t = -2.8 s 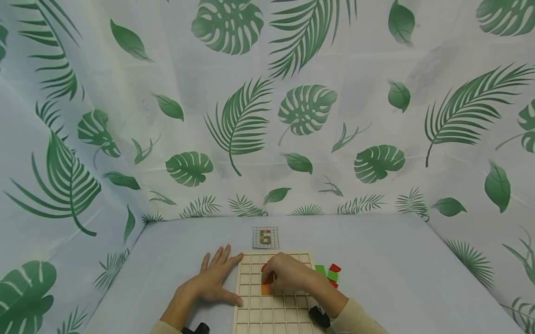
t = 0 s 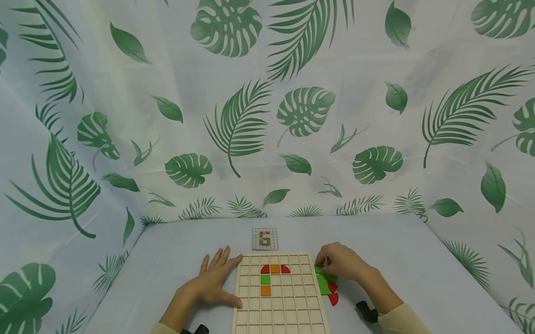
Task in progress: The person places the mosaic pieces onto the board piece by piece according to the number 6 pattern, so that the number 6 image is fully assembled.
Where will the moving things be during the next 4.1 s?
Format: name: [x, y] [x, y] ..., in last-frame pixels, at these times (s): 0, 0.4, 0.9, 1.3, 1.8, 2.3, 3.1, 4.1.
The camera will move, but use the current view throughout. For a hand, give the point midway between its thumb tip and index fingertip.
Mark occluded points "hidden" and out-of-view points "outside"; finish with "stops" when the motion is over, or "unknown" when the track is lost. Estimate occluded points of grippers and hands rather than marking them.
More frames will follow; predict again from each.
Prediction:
green square tile: [319, 270] [319, 270] [319, 266] [317, 259] [312, 256] [295, 259] [279, 277] [277, 288]
right hand: [326, 269] [326, 269] [325, 267] [323, 259] [319, 256] [301, 259] [286, 278] [283, 291]

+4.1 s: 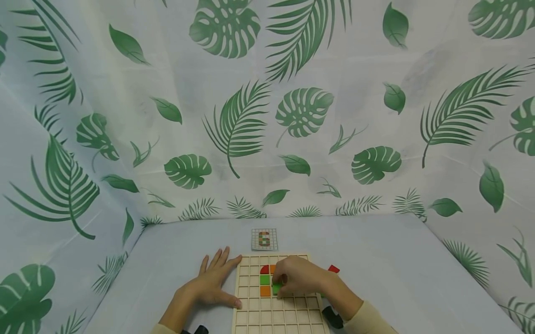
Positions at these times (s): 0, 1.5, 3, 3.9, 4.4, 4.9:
right hand: [283, 291] [281, 292] [333, 255] [340, 266] [341, 269] [339, 260]

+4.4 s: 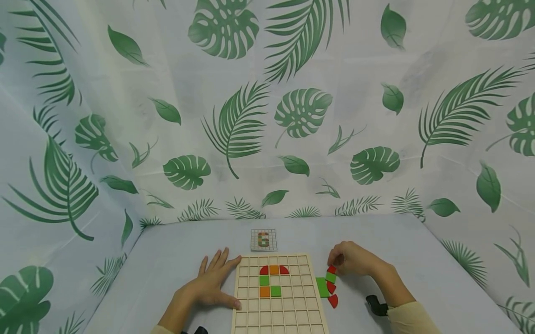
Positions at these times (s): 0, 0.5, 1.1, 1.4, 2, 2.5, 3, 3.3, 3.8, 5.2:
red quarter-circle tile: [332, 269] [330, 259] [322, 252] [313, 257] [304, 265] [293, 279] [288, 284] [287, 288] stops
right hand: [341, 269] [338, 260] [326, 254] [320, 259] [310, 266] [299, 277] [294, 283] [293, 286] stops

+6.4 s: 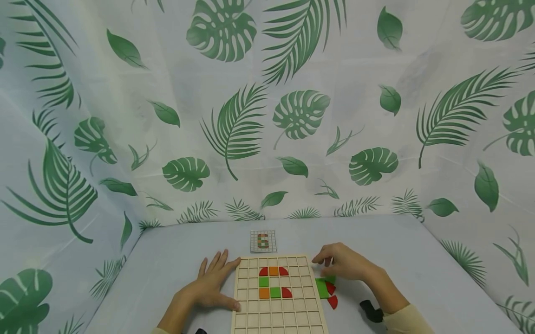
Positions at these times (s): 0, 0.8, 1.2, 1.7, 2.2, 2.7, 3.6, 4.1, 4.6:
green square tile: [330, 279] [329, 278] [329, 277] [328, 273] [325, 268] [322, 265] [299, 257] [281, 259] [271, 275]
right hand: [324, 268] [336, 278] [336, 278] [335, 273] [331, 269] [328, 265] [306, 256] [290, 260] [278, 278]

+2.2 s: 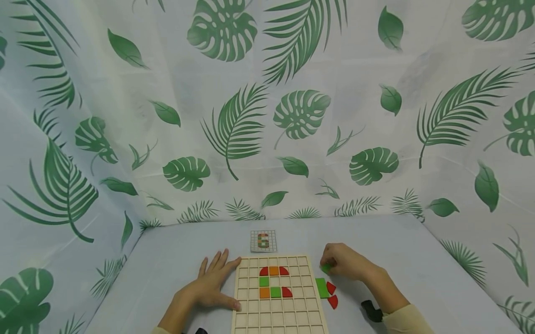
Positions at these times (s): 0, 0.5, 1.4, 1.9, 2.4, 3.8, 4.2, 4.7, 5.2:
green square tile: [325, 268] [322, 265] [299, 257] [282, 259] [271, 274] [265, 303] stops
right hand: [332, 269] [328, 265] [306, 256] [290, 260] [278, 277] [273, 307] stops

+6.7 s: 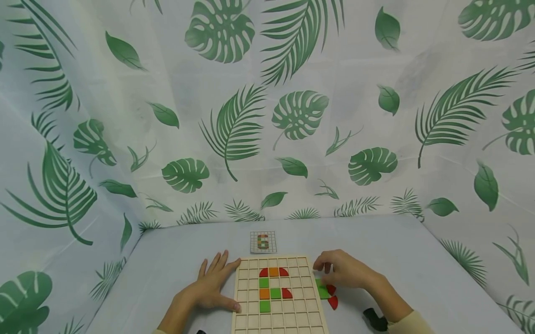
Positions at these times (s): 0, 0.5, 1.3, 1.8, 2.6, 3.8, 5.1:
green square tile: [320, 283] [320, 282] [319, 277] [319, 276] [306, 272] [289, 297] [287, 305]
right hand: [324, 275] [325, 279] [325, 279] [325, 277] [312, 272] [295, 298] [293, 309]

